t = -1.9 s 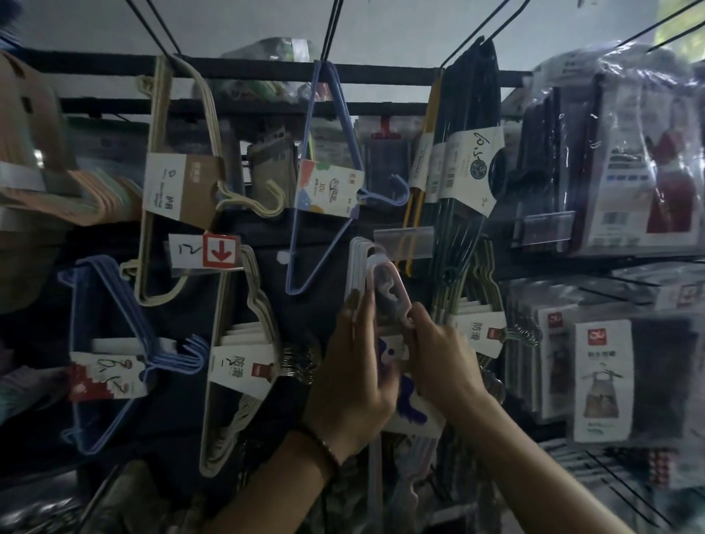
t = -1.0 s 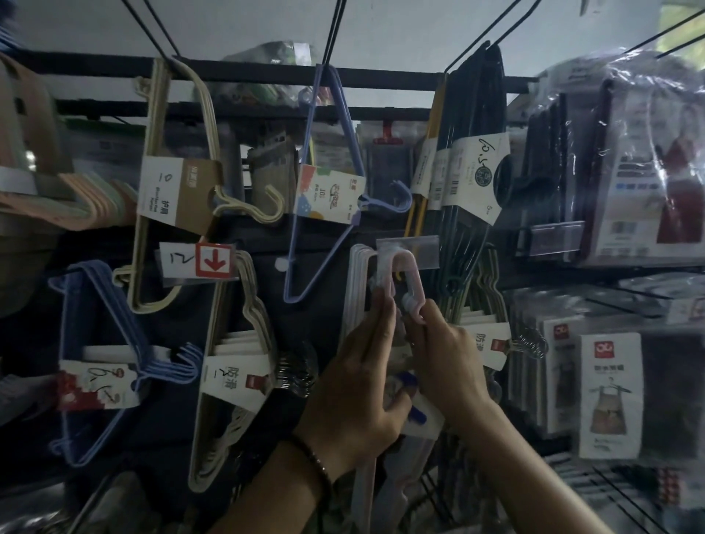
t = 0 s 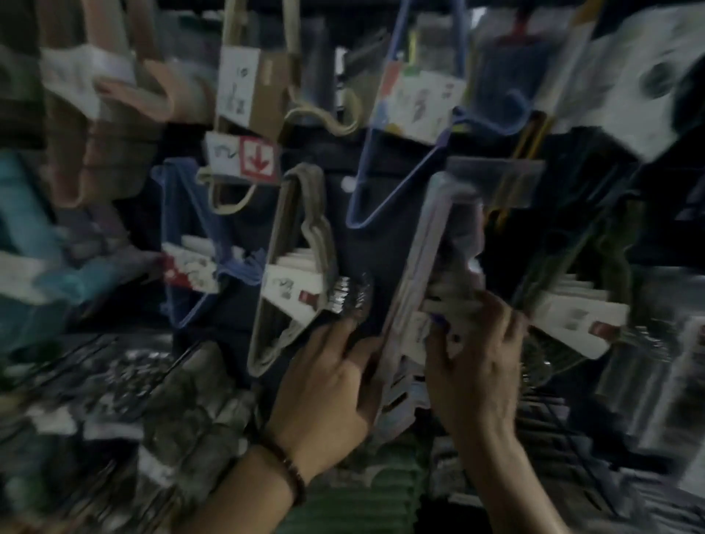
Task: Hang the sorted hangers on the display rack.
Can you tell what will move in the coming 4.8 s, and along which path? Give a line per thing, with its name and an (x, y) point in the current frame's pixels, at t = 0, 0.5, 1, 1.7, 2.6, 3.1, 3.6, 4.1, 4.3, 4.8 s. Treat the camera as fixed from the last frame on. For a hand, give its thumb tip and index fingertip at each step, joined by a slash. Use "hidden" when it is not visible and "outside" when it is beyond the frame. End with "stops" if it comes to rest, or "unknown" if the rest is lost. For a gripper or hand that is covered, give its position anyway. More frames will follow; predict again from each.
left hand: (389, 379)/(386, 331) outside unknown
right hand: (442, 327)/(474, 304) outside unknown

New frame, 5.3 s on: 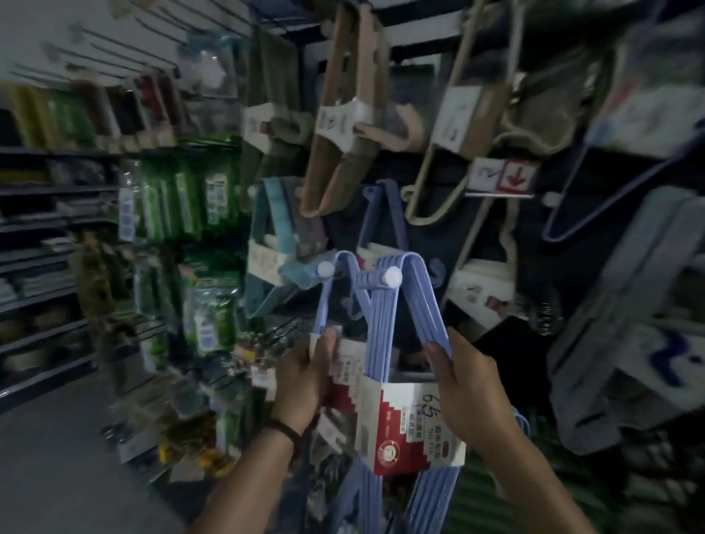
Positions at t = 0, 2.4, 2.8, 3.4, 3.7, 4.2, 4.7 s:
blue hanger pack with red-white label: (410, 424) hidden hidden (357, 379) (360, 359) (345, 281) (319, 264)
blue hanger pack with red-white label: (346, 374) hidden hidden (310, 297) (298, 311) (259, 288) (241, 283)

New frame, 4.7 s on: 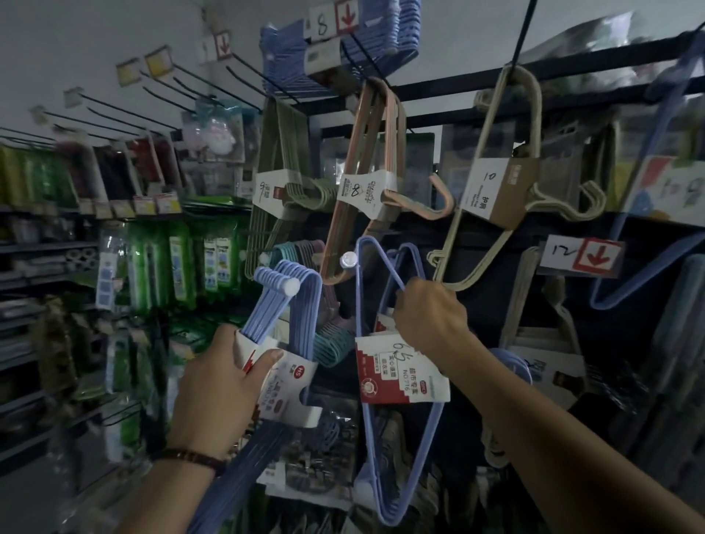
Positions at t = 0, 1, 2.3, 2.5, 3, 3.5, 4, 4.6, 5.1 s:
blue hanger pack with red-white label: (401, 369) (400, 336) (408, 330) (408, 330) (408, 330) hidden hidden hidden hidden
blue hanger pack with red-white label: (278, 382) (303, 370) (356, 390) (364, 370) (401, 387) (390, 371) (405, 353) (394, 338) hidden
left hand: (279, 350)/(246, 360) (299, 333)/(283, 338) (356, 402)/(347, 382) (361, 384)/(352, 361) (390, 398)/(386, 371) (380, 379)/(377, 358) (394, 361)/(382, 339) (343, 464)/(340, 472) outside
right hand: (405, 301)/(414, 299) (407, 282)/(435, 275) (459, 333)/(431, 355) (447, 315)/(443, 327) (399, 300)/(405, 284) (400, 294)/(394, 268) (415, 287)/(423, 271) (384, 349)/(393, 350) outside

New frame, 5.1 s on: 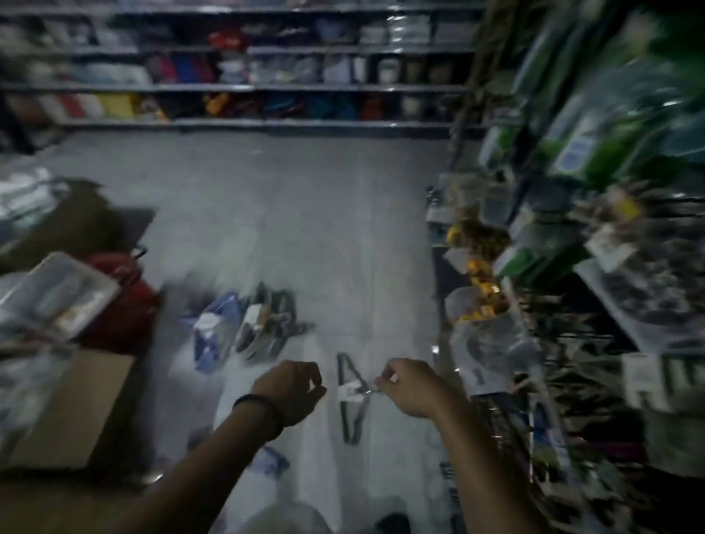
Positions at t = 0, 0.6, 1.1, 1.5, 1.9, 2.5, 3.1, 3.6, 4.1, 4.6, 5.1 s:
blue hanger pack with red-white label: (264, 459) (264, 459) (264, 459) (264, 459) (264, 459) (264, 459) (260, 434) (234, 390) (201, 312) (376, 272) (649, 323)
green hanger pack with metal hooks: (351, 393) (351, 393) (351, 393) (344, 392) (265, 416) (196, 481) (202, 483) (202, 407) (189, 296) (361, 215) (584, 219)
left hand: (326, 387)/(319, 386) (250, 447)/(252, 449) (303, 445)/(304, 448) (307, 448)/(308, 450) (258, 419)/(259, 424) (200, 479)/(202, 482) (207, 482)/(209, 485) (188, 390)/(214, 394) (159, 294)/(216, 311) (338, 195)/(374, 235) (627, 176)/(610, 201)
right hand: (376, 379)/(385, 387) (318, 428)/(322, 432) (334, 423)/(356, 418) (328, 424)/(345, 421) (276, 454)/(283, 435) (241, 429)/(230, 421) (275, 426)/(279, 413) (250, 381)/(264, 366) (180, 261)/(231, 240) (417, 176)/(437, 195) outside

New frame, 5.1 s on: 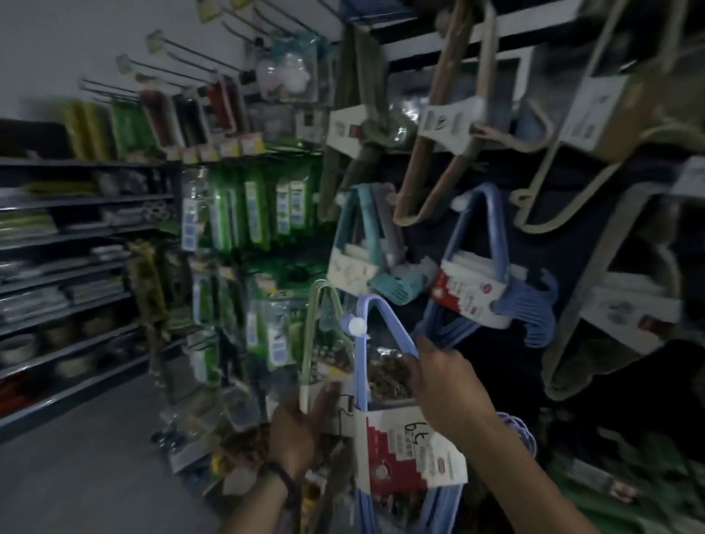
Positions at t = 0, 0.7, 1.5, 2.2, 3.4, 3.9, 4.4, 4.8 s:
blue hanger pack with red-white label: (410, 449) (470, 320) (466, 307) stops
green hanger pack with metal hooks: (328, 405) (352, 310) (341, 297) (500, 393) outside outside outside outside
left hand: (335, 382)/(336, 393) (354, 291)/(351, 295) (339, 268)/(342, 280) (517, 360)/(508, 368) outside unknown
right hand: (408, 353)/(416, 351) (488, 252)/(492, 246) (501, 266)/(504, 255) (566, 267)/(594, 261) outside outside outside outside

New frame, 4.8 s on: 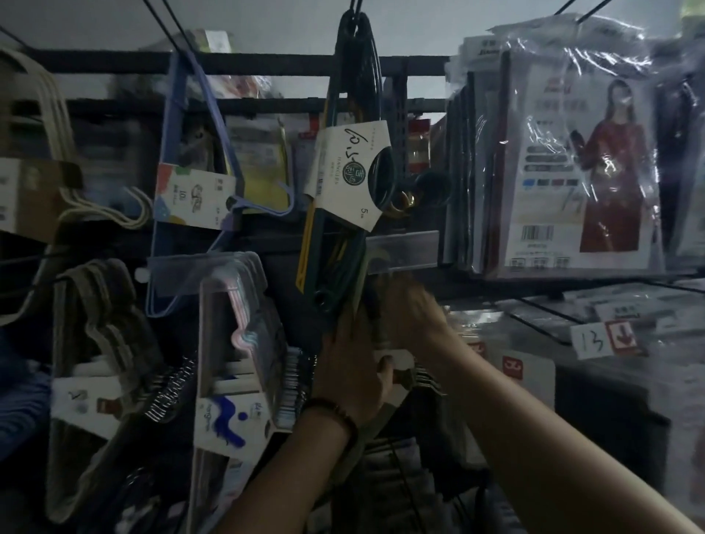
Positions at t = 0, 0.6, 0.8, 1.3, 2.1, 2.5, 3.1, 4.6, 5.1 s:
left hand: (391, 357)/(362, 301) outside outside unknown
right hand: (385, 292)/(388, 296) (252, 477)/(252, 485) outside unknown

